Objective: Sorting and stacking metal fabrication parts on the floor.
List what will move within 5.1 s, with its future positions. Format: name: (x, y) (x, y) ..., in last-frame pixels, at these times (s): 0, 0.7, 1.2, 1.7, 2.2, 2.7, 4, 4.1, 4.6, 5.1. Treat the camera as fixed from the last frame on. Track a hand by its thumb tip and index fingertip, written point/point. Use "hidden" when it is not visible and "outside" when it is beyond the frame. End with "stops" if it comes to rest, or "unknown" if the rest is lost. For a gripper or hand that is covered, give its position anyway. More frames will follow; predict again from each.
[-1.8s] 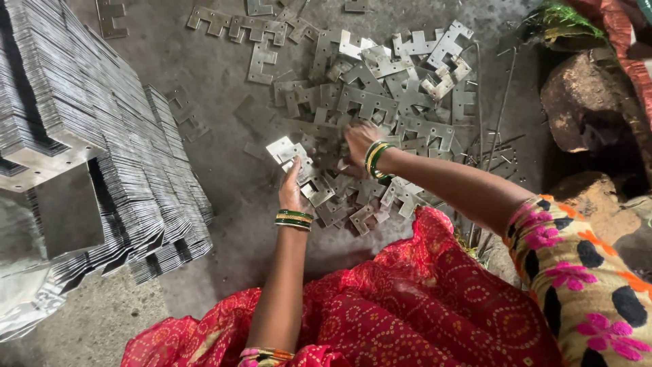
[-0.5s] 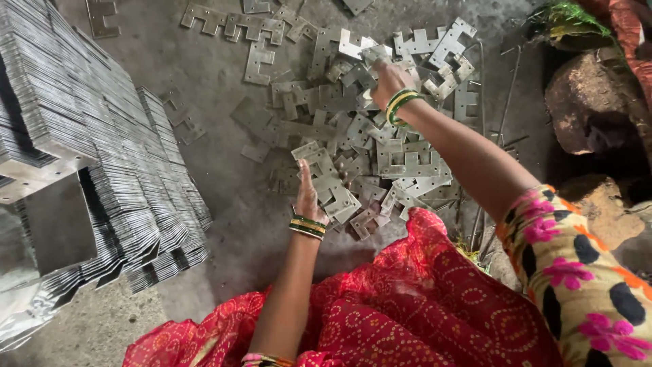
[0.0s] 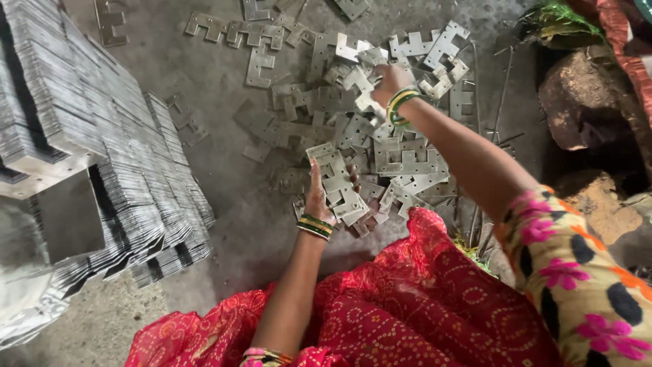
bunch of E-shaped metal plates: (337, 183) (348, 187) (348, 189) (344, 189) (340, 192) (340, 191) (313, 191) (313, 194) (288, 201) (314, 187)
grey E-shaped metal plate: (341, 99) (341, 99) (341, 99) (341, 99) (341, 99) (341, 99) (317, 125) (298, 158) hidden hidden
left hand: (309, 161)/(341, 161) (324, 163)/(353, 164) (328, 166)/(354, 167) (309, 168)/(348, 169) (307, 168)/(342, 166) (298, 170)/(337, 161) (267, 179)/(314, 166) (263, 178)/(313, 165) (246, 191)/(290, 177) (282, 194)/(279, 173)
right hand: (376, 98)/(372, 74) (428, 133)/(424, 116) (430, 132)/(431, 120) (401, 112)/(413, 95) (401, 132)/(399, 112) (395, 128)/(382, 117) (348, 117)/(332, 113) (334, 140)/(304, 130) (310, 129)/(302, 122) (379, 151)/(393, 120)

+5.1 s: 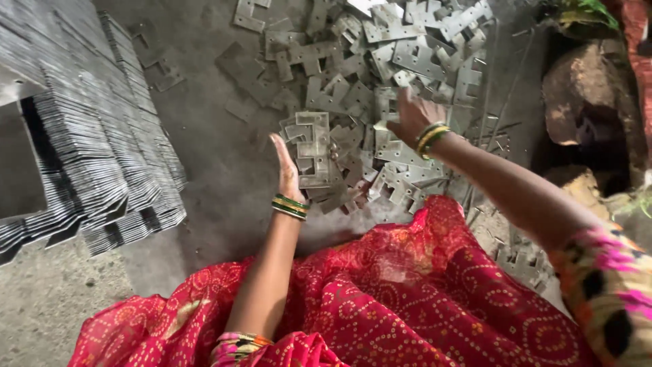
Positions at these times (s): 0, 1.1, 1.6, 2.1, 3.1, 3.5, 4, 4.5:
bunch of E-shaped metal plates: (313, 153) (345, 166) (343, 166) (333, 160) (335, 163) (336, 159) (346, 158) (352, 162)
left hand: (279, 156)/(275, 134) (321, 140)/(360, 151) (320, 145)/(334, 137) (301, 158)/(316, 139) (314, 170)/(308, 141) (315, 148)/(348, 150) (329, 146)/(352, 147) (329, 148)/(341, 141)
right hand: (387, 123)/(407, 91) (411, 145)/(406, 138) (403, 136)/(405, 128) (379, 117)/(386, 85) (430, 138)/(419, 112) (432, 119)/(425, 98) (401, 187)/(404, 159) (404, 156)/(413, 128)

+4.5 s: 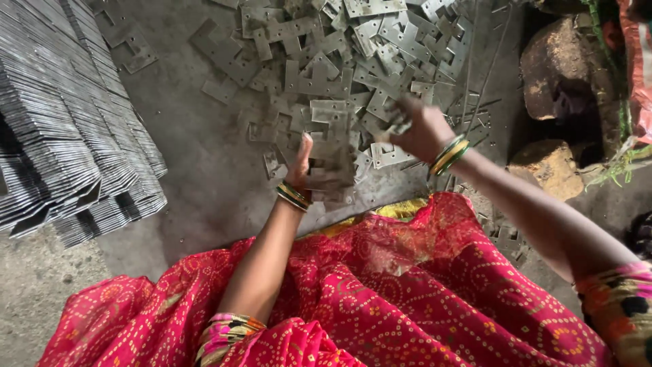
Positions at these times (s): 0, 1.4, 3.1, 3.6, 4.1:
bunch of E-shaped metal plates: (330, 151) (327, 150) (313, 179) (323, 166) outside
left hand: (306, 137)/(318, 130) (318, 145)/(340, 148) (317, 168)/(333, 169) (300, 141)/(320, 139) (62, 155)/(40, 62)
right hand: (381, 143)/(390, 114) (407, 128)/(402, 114) (405, 110)/(416, 99) (353, 137)/(356, 110) (80, 152)/outside

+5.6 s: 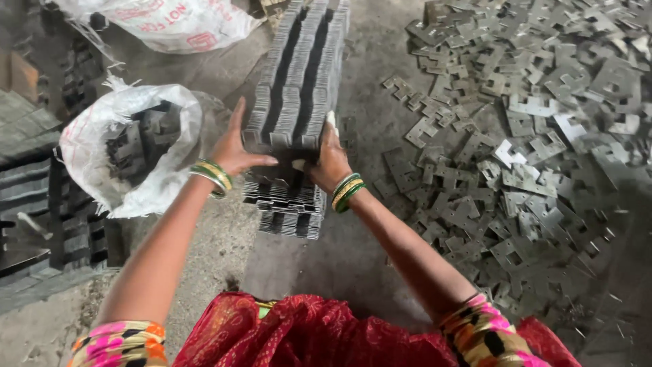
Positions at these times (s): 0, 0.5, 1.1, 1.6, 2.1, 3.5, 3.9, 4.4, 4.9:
bunch of E-shaped metal plates: (286, 124) (304, 144) stops
small bunch of E-shaped metal plates: hidden hidden (410, 165) (395, 186) (397, 203) (396, 226) (406, 226) (415, 243) (416, 238)
left hand: (274, 164)/(240, 96) (402, 191)/(404, 163) (426, 172)/(397, 165) (391, 178)/(387, 181) (408, 206)/(391, 196) (386, 211)/(396, 213) (385, 208)/(408, 215) (392, 217)/(417, 226) (393, 220)/(392, 214)
right hand: (298, 165)/(334, 116) (530, 193)/(522, 178) (472, 230)/(470, 218) (477, 226)/(478, 211) (470, 186)/(458, 166) (444, 222)/(444, 203) (475, 252)/(457, 237) (473, 237)/(447, 215) (478, 256)/(482, 242)

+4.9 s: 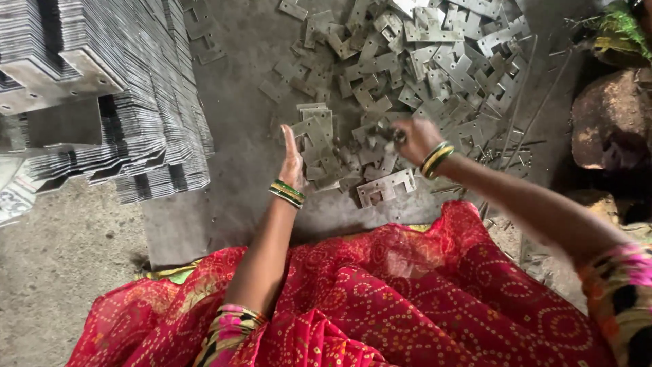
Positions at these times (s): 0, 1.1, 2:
shiny E-shaped metal plate: (386, 188) (370, 182) (388, 162)
left hand: (284, 138)/(288, 125) (308, 150)/(301, 128) (288, 139)/(313, 134)
right hand: (388, 148)/(391, 130) (392, 161)/(377, 156) (392, 143)/(374, 110)

